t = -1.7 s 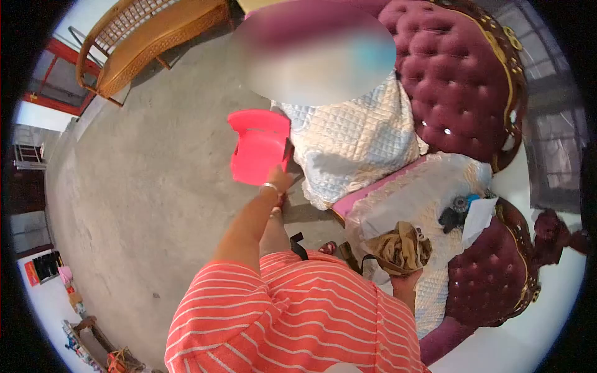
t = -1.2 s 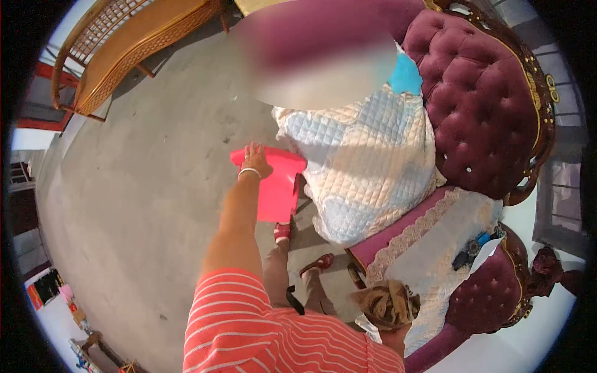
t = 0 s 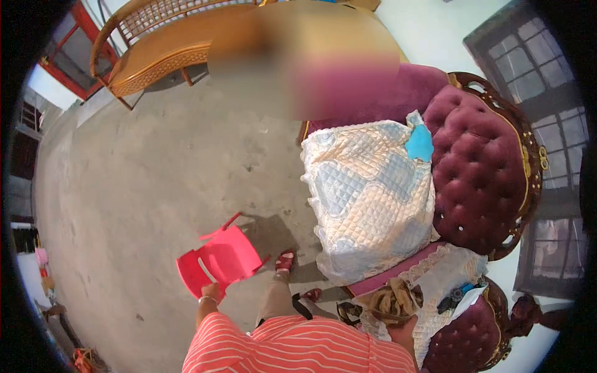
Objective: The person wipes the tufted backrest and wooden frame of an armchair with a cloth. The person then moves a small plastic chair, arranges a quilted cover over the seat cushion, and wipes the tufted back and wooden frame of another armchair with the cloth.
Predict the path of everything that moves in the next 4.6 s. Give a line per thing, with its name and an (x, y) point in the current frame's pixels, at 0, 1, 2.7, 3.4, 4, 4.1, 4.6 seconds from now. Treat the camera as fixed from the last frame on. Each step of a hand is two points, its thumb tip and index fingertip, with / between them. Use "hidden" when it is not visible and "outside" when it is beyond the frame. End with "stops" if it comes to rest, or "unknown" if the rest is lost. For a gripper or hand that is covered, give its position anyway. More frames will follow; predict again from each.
tan wiping cloth: (392, 303) (424, 287) hidden hidden hidden hidden hidden
flat light blue pad: (420, 144) (420, 144) (420, 144) (420, 145) (419, 213) (416, 224) (390, 245)
left hand: (220, 293)/(216, 289) (341, 235)/(337, 228) unknown
right hand: (411, 306)/(400, 295) (467, 291)/(465, 284) unknown

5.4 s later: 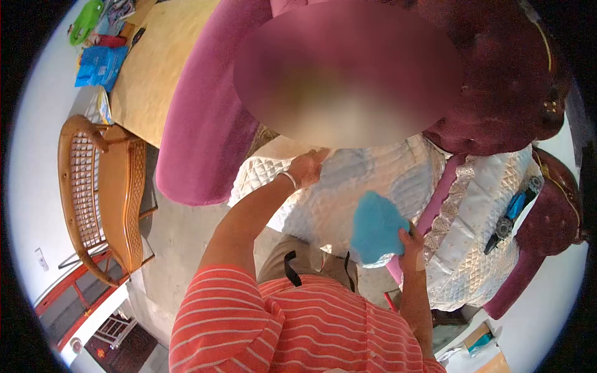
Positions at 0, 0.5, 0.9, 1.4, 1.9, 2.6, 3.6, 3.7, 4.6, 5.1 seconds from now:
flat light blue pad: (378, 227) (385, 216) (384, 184) stops
left hand: (316, 167)/(324, 152) (313, 167)/(319, 148) (313, 170)/(320, 148) (310, 179)/(315, 156) (310, 171)/(307, 152) (267, 99)/(258, 88) (199, 61)/(207, 35) (210, 58)/(219, 28) unknown
right hand: (402, 232)/(399, 221) (403, 222)/(405, 208) (388, 179)/(387, 164) (400, 161)/(393, 154) (409, 165)/(404, 157) (502, 134)/(499, 106) (582, 175)/(574, 129) (573, 207)/(573, 158) unknown

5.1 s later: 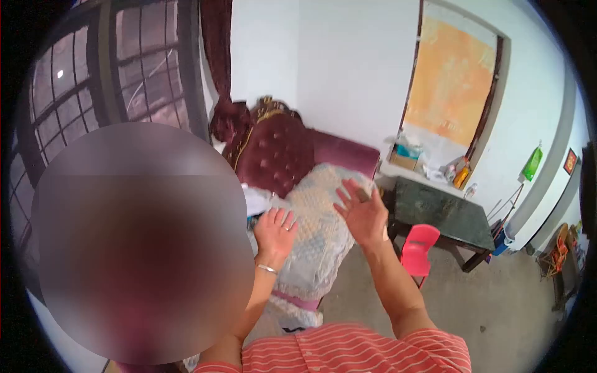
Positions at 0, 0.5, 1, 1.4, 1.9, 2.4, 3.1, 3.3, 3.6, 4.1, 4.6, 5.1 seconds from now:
flat light blue pad: (233, 320) (233, 320) (233, 320) (233, 320) (233, 320) (233, 320) (166, 348) (168, 350) (163, 347) (164, 346) (180, 347) (163, 349)
cream and blue quilted seat cover: (280, 322) (280, 322) (280, 322) (280, 322) (280, 322) (280, 322) (280, 322) (280, 322) (280, 322) (217, 341) (201, 331) (179, 345)
left hand: (265, 211)/(277, 206) (273, 210)/(296, 200) (272, 211)/(293, 199) (246, 237)/(259, 233) (225, 325)/(226, 328) (232, 333)/(220, 339) (166, 352)/(169, 358) (172, 357)/(163, 367) (170, 350)/(155, 352) (172, 347)/(159, 346) (180, 346)/(171, 344) (163, 353)/(160, 353)
right hand: (375, 187)/(350, 179) (390, 195)/(362, 188) (381, 204)/(355, 195) (350, 222)/(330, 221) (330, 315)/(330, 312) (285, 307)/(282, 305) (226, 321)/(222, 318) (226, 326)/(219, 323) (195, 336)/(189, 331) (216, 337)/(216, 336) (205, 335)/(205, 335) (164, 338)/(165, 340)

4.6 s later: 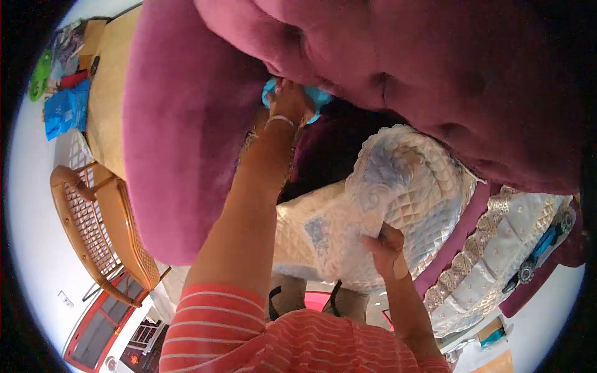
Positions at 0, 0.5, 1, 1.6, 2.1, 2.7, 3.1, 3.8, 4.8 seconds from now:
flat light blue pad: (300, 98) (265, 100) (242, 108) hidden hidden hidden hidden hidden hidden
cream and blue quilted seat cover: (373, 210) (347, 189) (343, 193) (319, 181) (325, 185) (342, 193) (334, 187) (336, 191) (352, 188)
left hand: (305, 102)/(297, 77) (253, 115)/(250, 93) (237, 241)/(216, 218) (201, 241)/(197, 235) (236, 236)/(217, 223) (252, 206)/(251, 198) (241, 214)/(230, 200) (229, 199)/(226, 191) (249, 222)/(245, 215)
right hand: (365, 238)/(363, 219) (306, 140)/(300, 125) (247, 107)/(254, 87) (253, 53)/(258, 43) (263, 112)/(258, 91) (254, 130)/(260, 115) (261, 131)/(246, 112) (254, 105)/(256, 89) (234, 152)/(227, 130)

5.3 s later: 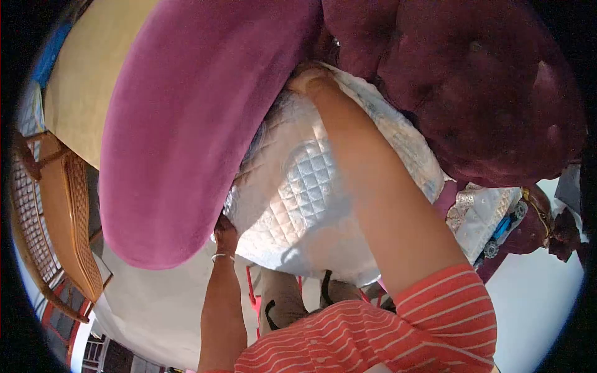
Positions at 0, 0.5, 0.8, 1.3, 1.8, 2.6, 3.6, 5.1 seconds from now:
cream and blue quilted seat cover: (322, 182) (403, 191) (384, 186) (395, 175) (425, 189) (418, 192) (433, 200) (421, 203)
left hand: (225, 218)/(221, 210) (243, 237)/(225, 224) (363, 130)/(368, 105) (359, 100)/(356, 80) (383, 130)/(387, 117) (383, 119)/(371, 111) (337, 93)/(332, 72) (291, 161)/(290, 133)
right hand: (285, 76)/(294, 67) (382, 135)/(390, 115) (379, 124)/(382, 110) (378, 119)/(375, 108) (410, 146)/(410, 136) (430, 175)/(430, 168) (414, 231)/(410, 228) (389, 272)/(389, 264)

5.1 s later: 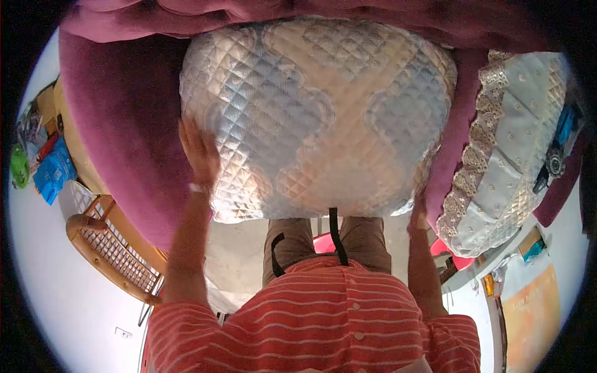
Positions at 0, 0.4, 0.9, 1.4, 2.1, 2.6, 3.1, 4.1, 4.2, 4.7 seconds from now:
cream and blue quilted seat cover: (312, 121) (326, 150) stops
left hand: (208, 133)/(191, 116) (221, 179)/(202, 178) unknown
right hand: (421, 198)/(425, 186) (412, 192)/(411, 191) unknown

